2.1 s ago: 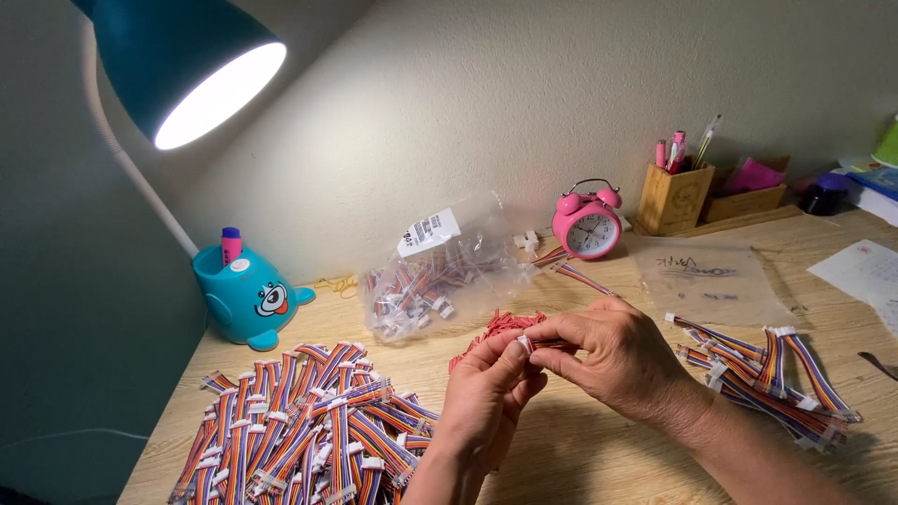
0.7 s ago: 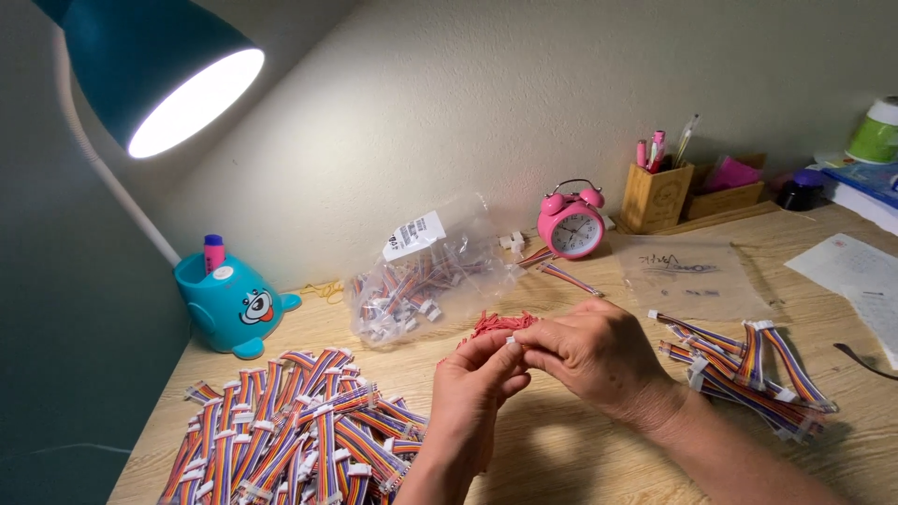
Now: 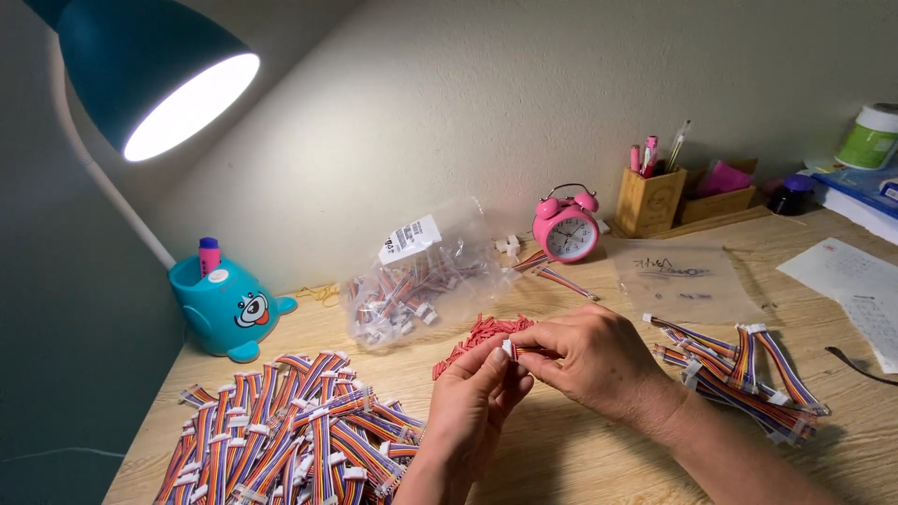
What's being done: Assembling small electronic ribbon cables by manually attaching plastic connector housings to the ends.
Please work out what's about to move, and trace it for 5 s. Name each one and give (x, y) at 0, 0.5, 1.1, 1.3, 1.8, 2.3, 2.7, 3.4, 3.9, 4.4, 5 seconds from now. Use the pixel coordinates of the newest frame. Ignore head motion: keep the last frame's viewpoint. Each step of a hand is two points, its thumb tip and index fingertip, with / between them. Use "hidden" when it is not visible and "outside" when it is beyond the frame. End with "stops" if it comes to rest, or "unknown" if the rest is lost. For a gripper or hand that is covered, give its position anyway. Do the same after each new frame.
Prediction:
multicolored ribbon cable with white connectors: (530, 351) (526, 352) (539, 350) (541, 350) (539, 349) (533, 351) (527, 329) (525, 330) (519, 355) (516, 357) (510, 354)
multicolored ribbon cable with white connectors: (690, 337) (690, 337) (690, 337) (690, 337) (690, 337) (690, 337) (690, 337) (651, 243) (543, 360) stops
left hand: (504, 351)/(512, 336) (510, 352)/(515, 340) (505, 350)/(507, 338) (509, 352)/(508, 338) (511, 352)/(510, 340) (508, 352)/(507, 339) (477, 345)/(480, 326) (480, 343)/(478, 326) (504, 354)/(508, 341) (513, 358)/(518, 346) (512, 355)/(514, 345)
right hand: (523, 353)/(511, 346) (517, 357)/(511, 346) (518, 360)/(513, 345) (520, 357)/(516, 344) (520, 359)/(510, 345) (517, 360)/(510, 342) (674, 303)/(670, 305) (654, 249)/(657, 241) (541, 361)/(543, 366) (536, 357)/(545, 366) (528, 358)/(534, 370)

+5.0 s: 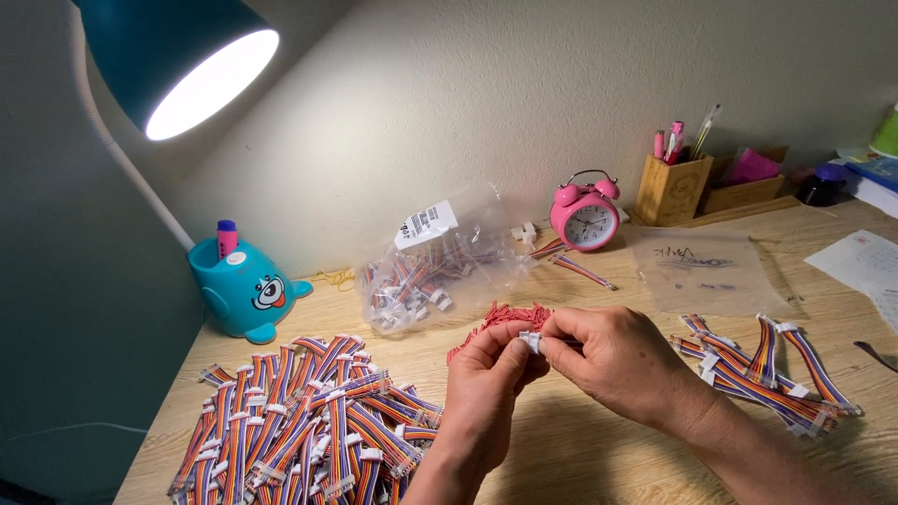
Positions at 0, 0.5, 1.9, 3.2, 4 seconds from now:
multicolored ribbon cable with white connectors: (526, 339) (534, 338) (472, 447) stops
multicolored ribbon cable with white connectors: (558, 344) (573, 338) (592, 316) (504, 237) (515, 287)
left hand: (528, 341)/(530, 331) (530, 342)/(535, 330) (410, 352)/(425, 338) (459, 253)/(468, 250) (482, 296)/(487, 300)
right hand: (544, 344)/(550, 355) (558, 338)/(567, 352) (577, 314)/(567, 324) (470, 379)/(484, 375) (544, 315)/(526, 311)

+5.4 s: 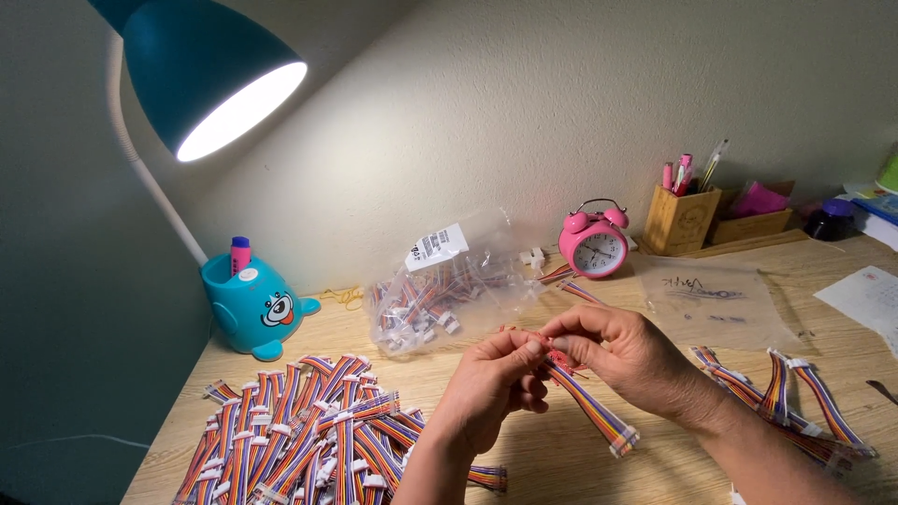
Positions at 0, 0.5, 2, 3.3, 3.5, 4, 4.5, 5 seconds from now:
multicolored ribbon cable with white connectors: (586, 401) (566, 354) (550, 342) (554, 346) (553, 346) (546, 346) (544, 310) (547, 313)
left hand: (543, 342)/(544, 354) (531, 344)/(529, 329) (540, 337)/(549, 331) (539, 342)/(548, 332) (540, 342)/(551, 333) (536, 343)/(542, 336) (502, 332)/(504, 319) (507, 331)/(511, 319)
right hand: (554, 341)/(540, 343) (570, 320)/(566, 320) (547, 342)/(543, 328) (554, 353)/(534, 332) (550, 352)/(534, 332) (544, 353)/(532, 336) (707, 348)/(709, 351) (695, 352)/(712, 359)

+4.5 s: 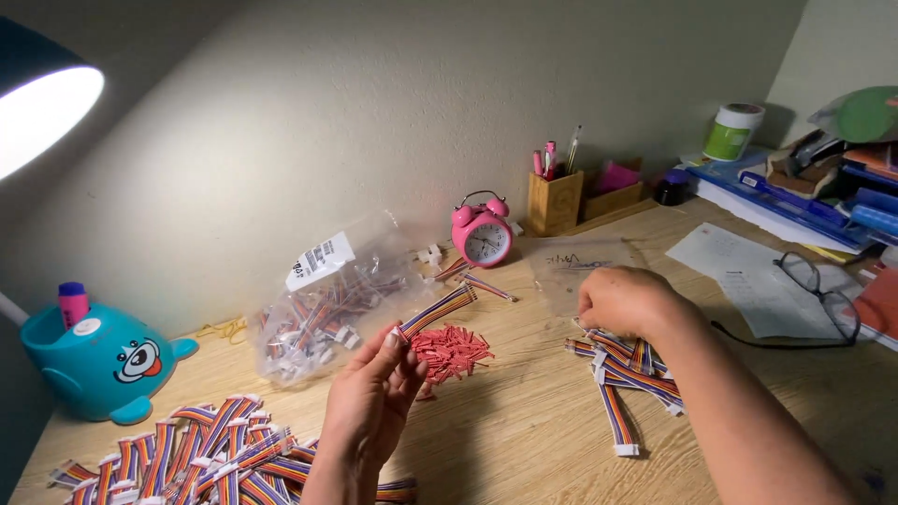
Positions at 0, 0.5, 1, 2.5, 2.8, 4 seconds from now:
multicolored ribbon cable with white connectors: (436, 310) (439, 313) (445, 314) (455, 314) (449, 332) (442, 348)
multicolored ribbon cable with white connectors: hidden hidden (599, 337) (451, 348) (460, 312) (467, 347)
left hand: (396, 340)/(399, 326) (400, 339)/(405, 325) (406, 337)/(411, 325) (425, 340)/(427, 335) (422, 341)/(427, 335) (440, 347)/(447, 339)
right hand: (584, 321)/(586, 322) (575, 325)/(590, 329) (593, 355)/(593, 324) (452, 364)/(455, 361) (457, 330)/(441, 315) (459, 345)/(466, 351)

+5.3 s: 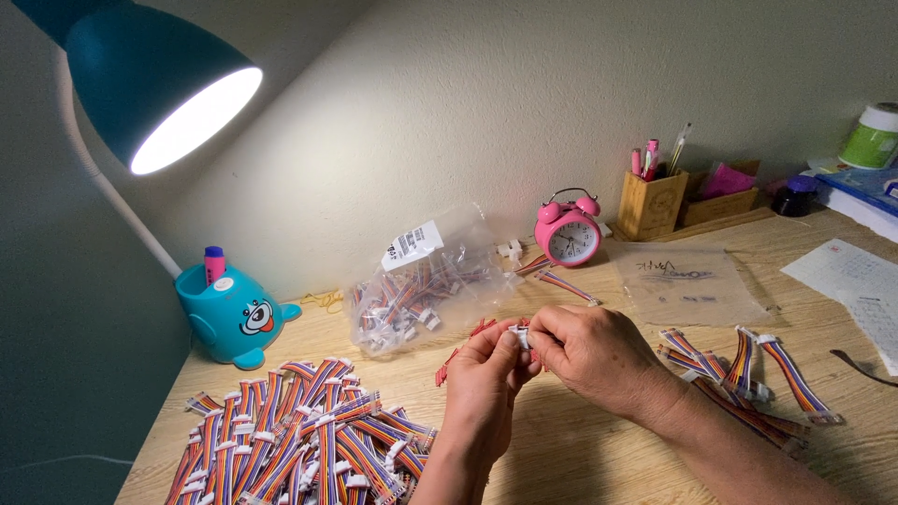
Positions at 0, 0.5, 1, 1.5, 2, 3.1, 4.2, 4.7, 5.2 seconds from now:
multicolored ribbon cable with white connectors: (515, 334) outside outside outside hidden hidden hidden hidden hidden
multicolored ribbon cable with white connectors: (530, 338) (532, 352) (506, 325) (463, 296) (496, 301) (523, 330) (529, 339) (519, 336) (516, 340)
left hand: (515, 334)/(528, 325) (348, 386)/(369, 389) (466, 319)/(469, 315) (411, 296)/(415, 286) (455, 319)/(454, 309) (501, 334)/(507, 328) stops
right hand: (533, 334)/(541, 342) (524, 347)/(524, 356) (515, 294)/(511, 304) (495, 386)/(492, 379) (522, 359)/(522, 366) (517, 340)/(510, 320) (508, 345)/(499, 332) stops

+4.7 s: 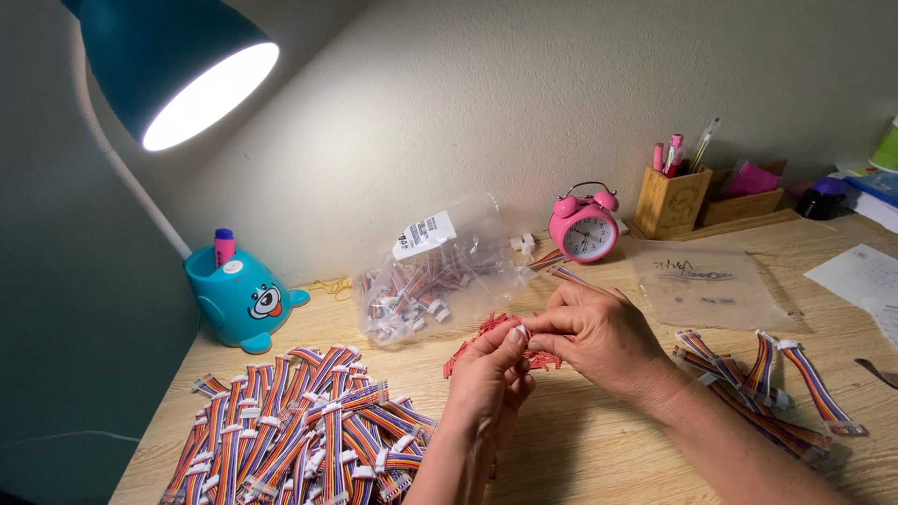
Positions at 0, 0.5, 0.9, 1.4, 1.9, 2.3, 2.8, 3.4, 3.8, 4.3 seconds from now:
multicolored ribbon cable with white connectors: (536, 332) (533, 336) (538, 331) (531, 331) (537, 332) (542, 333) (534, 335) (531, 324) (541, 314) (547, 317)
multicolored ribbon cable with white connectors: (761, 366) (761, 366) (761, 366) (761, 366) (761, 366) (761, 366) (761, 366) (761, 366) (768, 365) (719, 313)
left hand: (521, 332)/(519, 324) (519, 334)/(523, 323) (516, 329)/(513, 321) (517, 328)/(517, 321) (515, 329)/(517, 323) (514, 330)/(515, 324) (518, 332)/(520, 324) (506, 334)/(504, 325) (496, 328)/(496, 317) (502, 328)/(501, 318)
right hand: (527, 341)/(517, 319) (524, 340)/(516, 325) (523, 337)/(514, 322) (525, 339)/(516, 325) (525, 334)/(516, 318) (527, 332)/(516, 316) (525, 341)/(516, 324) (543, 329)/(530, 301) (767, 337)/(767, 338) (700, 300)/(697, 306)

